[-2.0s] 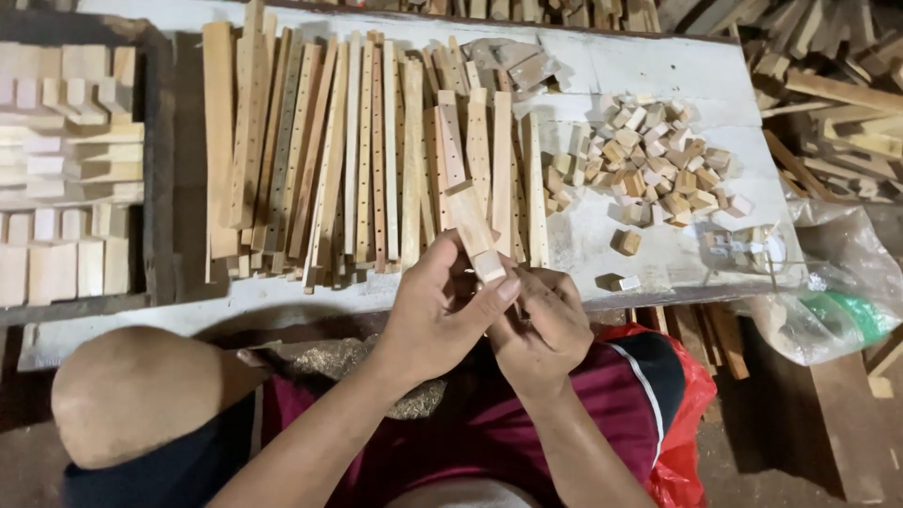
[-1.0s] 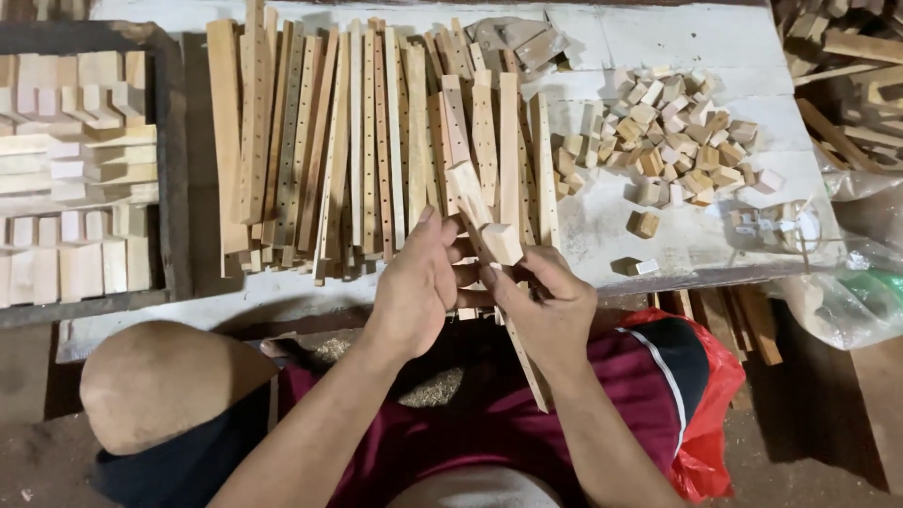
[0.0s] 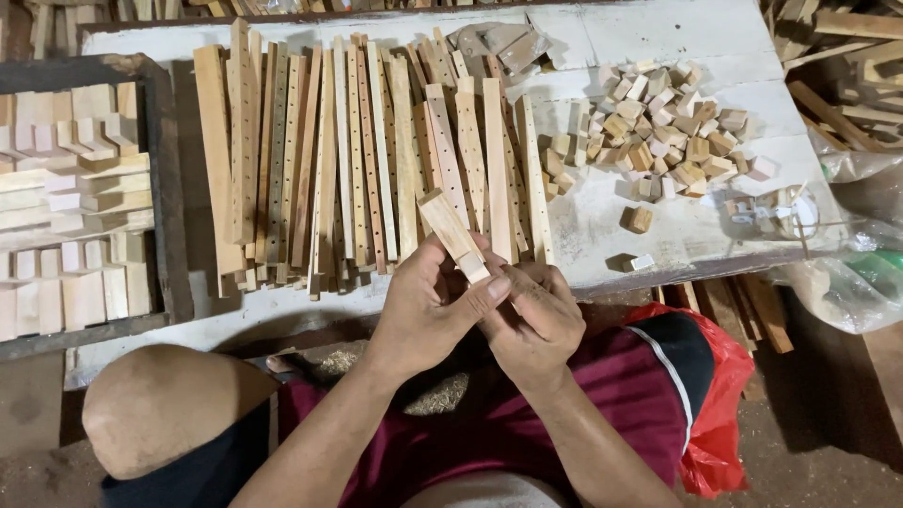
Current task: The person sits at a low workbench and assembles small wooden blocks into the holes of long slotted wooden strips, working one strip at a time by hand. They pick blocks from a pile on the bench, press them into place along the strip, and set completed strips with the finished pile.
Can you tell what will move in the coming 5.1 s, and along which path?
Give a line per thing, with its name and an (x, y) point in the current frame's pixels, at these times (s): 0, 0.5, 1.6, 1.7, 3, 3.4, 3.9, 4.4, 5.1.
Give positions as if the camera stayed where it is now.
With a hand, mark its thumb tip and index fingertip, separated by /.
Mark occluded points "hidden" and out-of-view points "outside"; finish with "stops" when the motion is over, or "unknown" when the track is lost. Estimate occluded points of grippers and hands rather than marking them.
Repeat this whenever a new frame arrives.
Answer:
wooden strip with glued blocks: (484, 285) (481, 288) (480, 281) (480, 281) (500, 296) (552, 286) (576, 327) stops
small pale wooden block: (473, 267) (469, 268) (470, 263) (469, 262) (447, 371) (591, 365) (623, 397) hidden hidden
small whitish wooden block: (642, 261) (642, 261) (642, 261) (642, 261) hidden (641, 250) (631, 288) (569, 303) (561, 302)
left hand: (501, 277)/(486, 242) (498, 279)/(481, 247) (488, 274)/(472, 235) (487, 276)/(474, 237) (514, 302)/(503, 297) (538, 268)/(521, 271) (567, 323)/(566, 272) (591, 318)/(570, 274) (583, 315)/(570, 281)
right hand: (483, 276)/(483, 276) (477, 282)/(480, 279) (479, 268)/(477, 272) (474, 271)/(474, 274) (677, 237)/(674, 229) (645, 272)/(660, 253) (617, 305)/(639, 285) (584, 309)/(590, 307) (576, 307)/(582, 311)

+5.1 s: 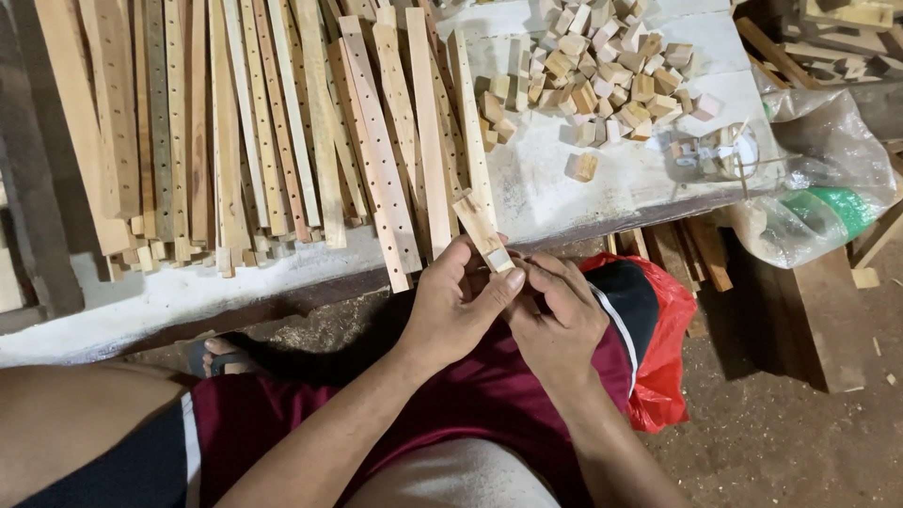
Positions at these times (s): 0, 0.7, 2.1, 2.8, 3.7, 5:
wooden strip with glued blocks: (511, 282) (507, 284) (514, 292) (497, 272) (398, 230) outside
small pale wooden block: hidden hidden (554, 353) (541, 345) (457, 317) outside
small whitish wooden block: (499, 260) (492, 261) (491, 258) (480, 253) (333, 140) outside
left hand: (517, 273)/(506, 237) (512, 273)/(493, 238) (500, 265)/(493, 235) (501, 264)/(488, 217) (401, 251)/(410, 241) outside
right hand: (511, 265)/(517, 268) (498, 271)/(504, 261) (502, 287)/(499, 264) (483, 278)/(482, 242) (415, 162)/(416, 171) outside

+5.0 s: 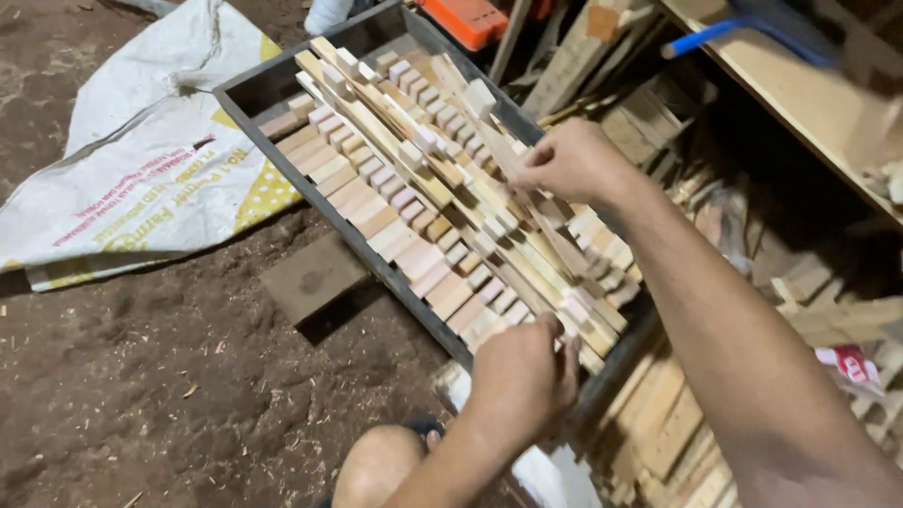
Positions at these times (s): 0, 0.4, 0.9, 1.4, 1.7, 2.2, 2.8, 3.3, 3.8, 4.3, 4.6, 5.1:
wooden strip with glued blocks: (515, 169) (425, 95) (404, 92) (399, 97) (402, 97) hidden hidden hidden hidden hidden hidden hidden
small pale wooden block: (555, 212) (465, 126) (443, 120) (440, 123) (439, 122) hidden hidden hidden hidden hidden hidden hidden
small whitish wooden block: (480, 97) (385, 38) (364, 40) (360, 49) (364, 49) hidden hidden hidden hidden hidden hidden hidden
left hand: (568, 338)/(560, 356) (570, 325)/(552, 334) (575, 323)/(553, 328) (582, 337)/(556, 340) (581, 321)/(555, 330) (654, 383)/(626, 378) outside outside outside outside outside outside
right hand: (514, 182)/(524, 204) (423, 109)/(433, 112) (403, 106)/(415, 107) (403, 108)/(411, 106) (423, 91)/(421, 94) (664, 276)/(655, 274) outside outside outside outside outside outside

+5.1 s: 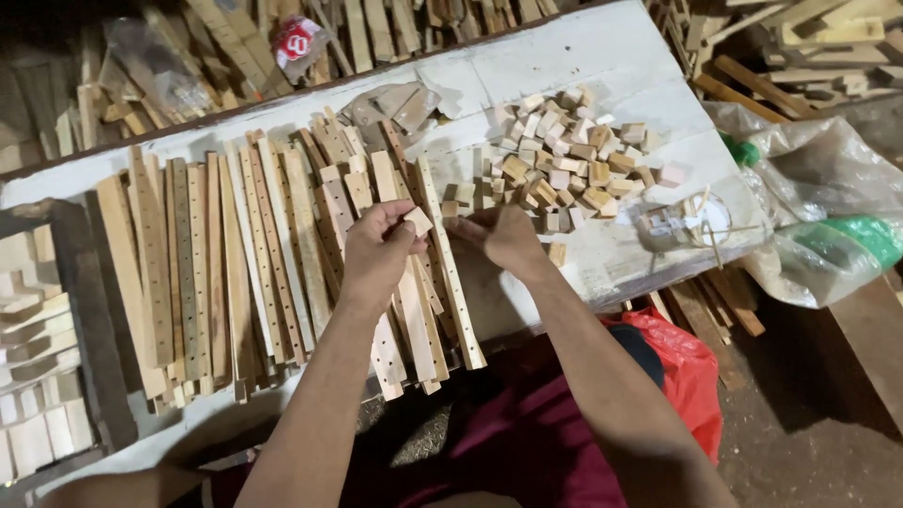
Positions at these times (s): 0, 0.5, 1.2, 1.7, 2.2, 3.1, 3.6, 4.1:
small tan wooden block: (418, 222) (423, 224) (438, 221) (432, 222) (492, 266) (583, 276) (587, 276) (590, 249)
small cream wooden block: (464, 193) (464, 193) (464, 193) (495, 229) (529, 269) hidden hidden hidden
small brown wooden block: hidden (463, 212) (505, 247) stops
thin glue applicator stick: (713, 243) (713, 243) (713, 243) (713, 243) (713, 243) (697, 236) (710, 237) (677, 253)
left hand: (405, 227)/(408, 208) (410, 229)/(417, 208) (425, 226)/(428, 206) (419, 225)/(425, 205) (486, 270)/(498, 252) (571, 271)/(575, 259) (574, 271)/(577, 260) (569, 249)/(582, 233)
right hand: (451, 227)/(460, 233) (467, 213)/(480, 229) (519, 260)/(517, 254) (495, 202)/(476, 187) (519, 280)/(515, 246) (696, 250)/(708, 244) (717, 244)/(707, 242) (688, 268)/(673, 282)

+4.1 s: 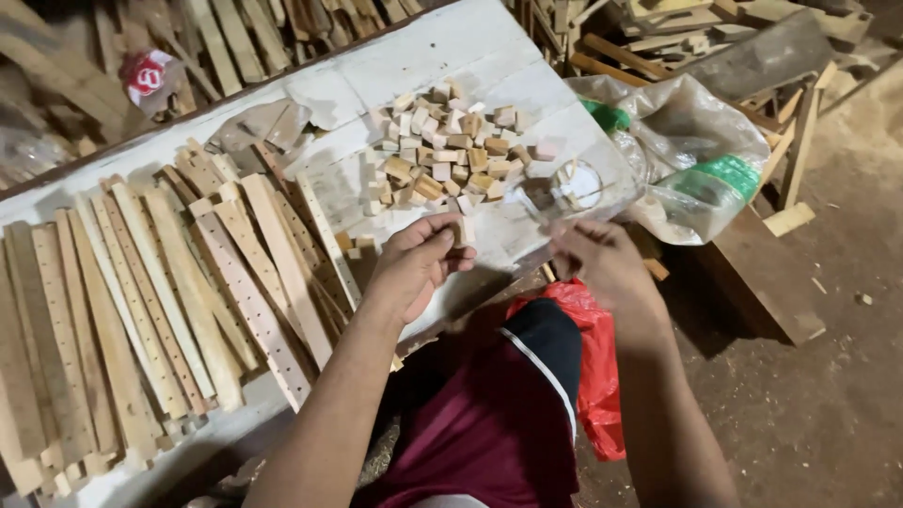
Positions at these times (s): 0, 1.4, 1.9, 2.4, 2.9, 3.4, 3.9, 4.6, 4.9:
small tan wooden block: (464, 231) (447, 238) (455, 257) (461, 272) stops
small cream wooden block: hidden hidden hidden (429, 275) (435, 275) (433, 278) (449, 267) (434, 273) (404, 271)
thin glue applicator stick: (540, 219) (501, 237) (501, 245) (492, 266) (471, 286) (473, 292) (571, 214) (584, 208) (584, 208)
left hand: (450, 236)/(462, 218) (433, 239)/(444, 218) (467, 282)/(473, 271) (419, 305)/(424, 275) (438, 300)/(435, 263) (437, 303)/(438, 262) (455, 292)/(447, 263) (434, 295)/(424, 257) (340, 307)/(321, 285)
right hand: (556, 231)/(545, 246) (518, 251)/(514, 245) (517, 260)/(514, 265) (506, 269)/(504, 281) (485, 293)/(480, 293) (490, 300)/(484, 296) (576, 231)/(576, 226) (457, 268)/(448, 293) (423, 268)/(409, 288)

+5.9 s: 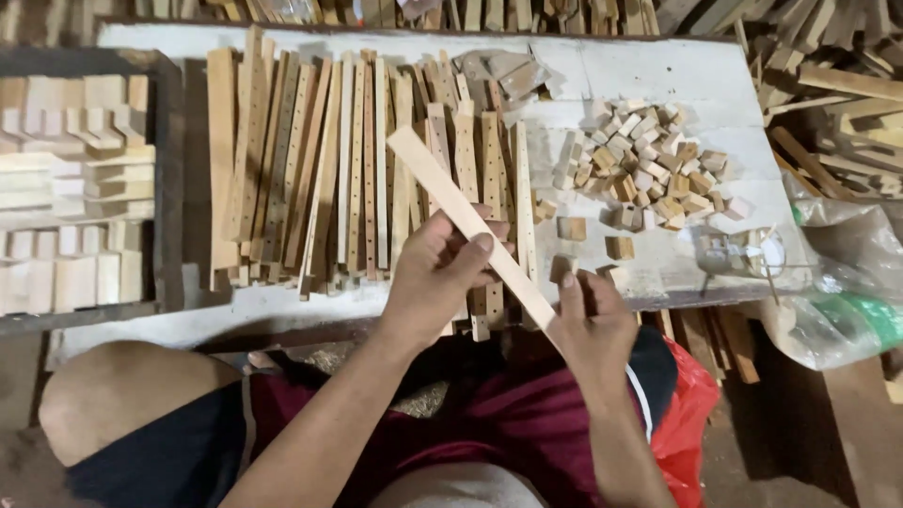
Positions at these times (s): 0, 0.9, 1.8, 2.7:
small cream wooden block: (563, 268) (559, 334) (541, 331) (525, 316)
plain pale wooden strip: (480, 233) (548, 344) (542, 343) (530, 332)
left hand: (490, 242)/(490, 222) (568, 359)/(547, 312) (552, 350)/(549, 313) (542, 330)/(528, 293)
right hand: (564, 277)/(567, 279) (563, 347)/(575, 347) (540, 335)/(550, 337) (524, 325)/(533, 331)

